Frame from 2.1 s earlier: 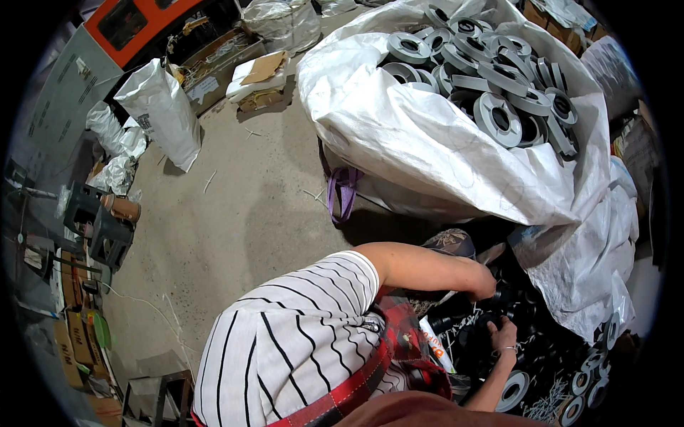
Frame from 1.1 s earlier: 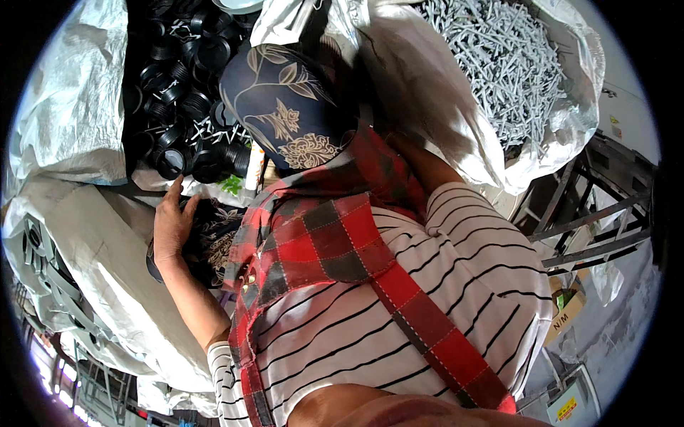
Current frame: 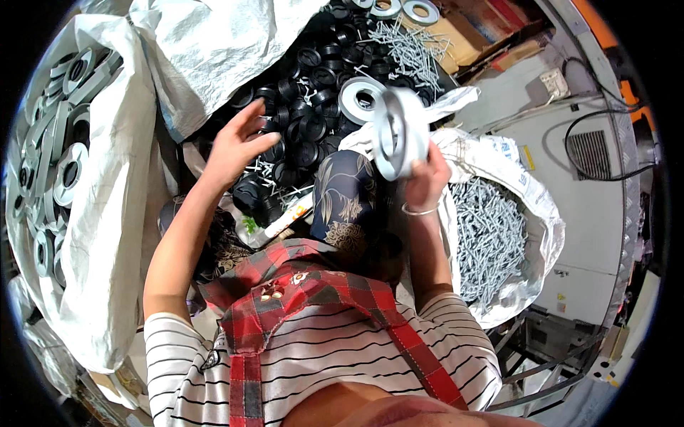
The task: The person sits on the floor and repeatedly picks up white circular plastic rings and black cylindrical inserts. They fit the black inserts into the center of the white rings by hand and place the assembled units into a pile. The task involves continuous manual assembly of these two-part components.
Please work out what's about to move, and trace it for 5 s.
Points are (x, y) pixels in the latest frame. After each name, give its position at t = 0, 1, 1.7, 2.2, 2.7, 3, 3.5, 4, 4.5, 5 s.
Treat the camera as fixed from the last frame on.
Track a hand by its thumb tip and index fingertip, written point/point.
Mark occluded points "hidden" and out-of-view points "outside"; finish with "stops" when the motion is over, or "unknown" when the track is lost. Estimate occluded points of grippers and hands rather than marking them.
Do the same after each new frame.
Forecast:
white plastic ring: (399, 133) (221, 112) (252, 120) (250, 115) (233, 146) stops
white plastic ring: (363, 100) (363, 100) (363, 100) (363, 100) (365, 99) (257, 118) (235, 117) (259, 112) (256, 114) (247, 104)
black cylindrical insert: hidden (303, 62) (281, 109) (274, 106) (238, 149) hidden hidden hidden hidden hidden
black cylindrical insert: hidden hidden hidden hidden hidden hidden (288, 88) (282, 103) (281, 106) (267, 106)
left hand: (273, 135)/(262, 102) (224, 100)/(234, 103) (243, 95)/(266, 100) (249, 103)/(265, 101) (287, 140)/(258, 118) (248, 109)/(255, 114) (241, 103)/(248, 108) (247, 99)/(263, 100) (246, 103)/(263, 101) (263, 120)/(256, 111)
right hand: (417, 158)/(415, 132) (312, 71)/(316, 66) (300, 127)/(265, 90) (272, 116)/(287, 103) (355, 117)/(364, 100) (290, 118)/(279, 102) (295, 98)/(298, 89) (291, 123)/(268, 83) (279, 124)/(282, 85) (274, 98)/(271, 102)

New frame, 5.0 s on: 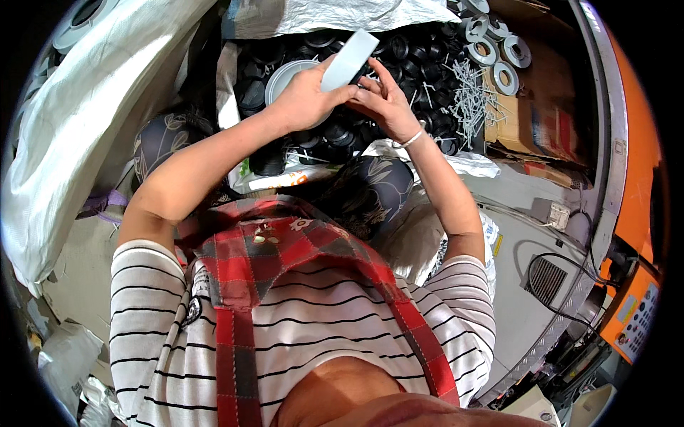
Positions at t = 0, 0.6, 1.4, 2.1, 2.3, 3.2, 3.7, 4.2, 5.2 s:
white plastic ring: (347, 62) (317, 98) hidden outside outside hidden hidden hidden hidden
black cylindrical insert: (358, 75) (316, 97) hidden outside outside hidden hidden hidden hidden
white plastic ring: hidden hidden (498, 8) outside (439, 5) (332, 143) stops
white plastic ring: hidden hidden (470, 27) (470, 27) (470, 27) (477, 47) (449, 86) (438, 90) (438, 90)
white plastic ring: hidden hidden hidden hidden hidden hidden (464, 120) (444, 105) hidden
white plastic ring: hidden hidden (505, 80) (505, 80) (505, 80) (505, 80) (505, 80) (501, 76) (394, 94)
left hand: (355, 91)/(346, 72) (304, 91)/(280, 82) unknown
right hand: (373, 76)/(358, 71) (333, 96)/(325, 100) (457, 45)/(450, 52) outside/(454, 1) outside/(450, 7) (475, 49)/(489, 68) (480, 94)/(474, 107) (481, 62)/(500, 79) (443, 35)/(457, 22)

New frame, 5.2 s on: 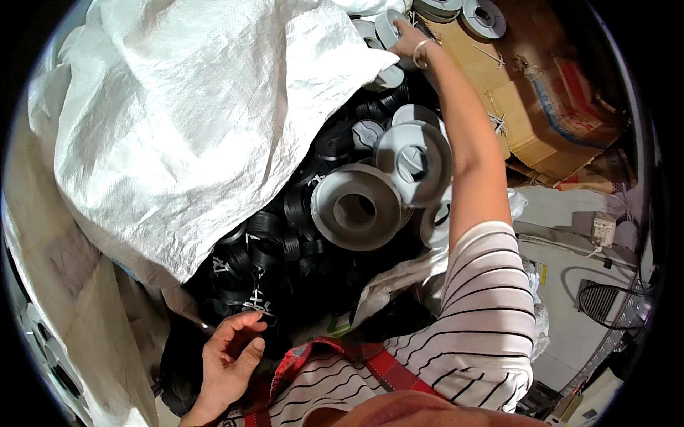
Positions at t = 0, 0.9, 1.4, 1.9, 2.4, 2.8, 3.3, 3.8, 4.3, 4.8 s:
white plastic ring: (376, 62) (345, 294) (203, 341) (232, 369) (240, 359) (227, 386) (224, 391) (200, 375) stops
white plastic ring: (356, 207) (356, 207) (356, 207) (356, 207) (356, 207) (356, 207) (356, 207) (317, 277) (260, 312) (234, 322)
white plastic ring: (391, 30) (411, 228) (407, 170) stops
black cylindrical insert: hidden hidden (303, 188) (271, 289) (264, 335) (264, 317) (252, 342) (227, 358) stops
left hand: (263, 341)/(257, 316) (225, 307)/(220, 279) (199, 324)/(202, 296) (199, 333)/(227, 309) (230, 332)/(244, 305) (244, 371)/(244, 317) (238, 369)/(228, 320) (266, 341)/(269, 320) (218, 325)/(230, 299) (210, 336)/(235, 309)
right hand: (386, 59)/(393, 25) (370, 287)/(355, 243) (299, 196)/(319, 169) (285, 264)/(292, 243) (277, 330)/(244, 320) (266, 320)/(270, 285) (260, 327)/(271, 299) (318, 282)/(326, 251) (266, 227)/(260, 207) (272, 319)/(276, 298)

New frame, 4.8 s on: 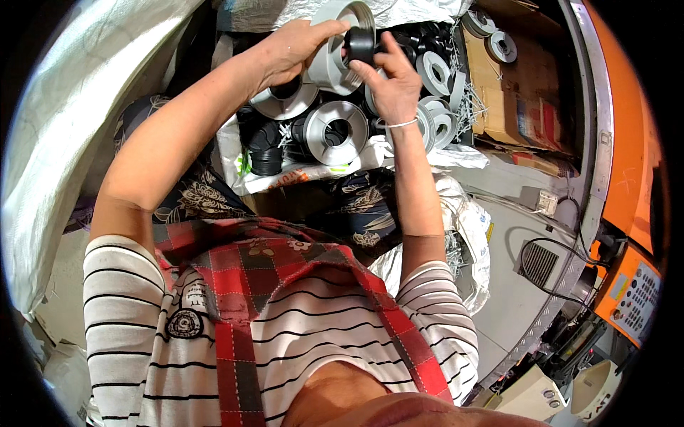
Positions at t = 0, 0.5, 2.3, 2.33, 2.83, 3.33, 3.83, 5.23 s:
white plastic ring: (336, 132) (336, 132) (325, 31) (321, 29) (344, 62) (346, 65) (347, 58) hidden
white plastic ring: (340, 48) (339, 72) (294, 93) (294, 93) (294, 93) (294, 93) (294, 93) hidden
white plastic ring: (388, 94) (388, 94) (388, 94) (388, 94) (388, 94) (388, 94) (388, 94) (331, 38)
black cylindrical insert: (360, 45) (353, 81) (292, 88) (292, 88) hidden hidden hidden hidden
black cylindrical insert: hidden hidden (355, 50) (357, 48) (364, 67) (363, 75) (363, 68) hidden
left hand: (349, 26)/(350, 40) (351, 51)/(347, 64) (344, 35)/(323, 44) (338, 31)/(320, 41) (351, 44)/(352, 54) (364, 57)/(362, 62) (359, 68)/(349, 61) (356, 26)/(352, 38)
right hand: (364, 64)/(378, 53) (346, 97)/(358, 57) (349, 55)/(369, 49) (351, 55)/(369, 48) (345, 84)/(379, 47) (346, 91)/(377, 57) (357, 82)/(347, 94) (387, 56)/(396, 51)

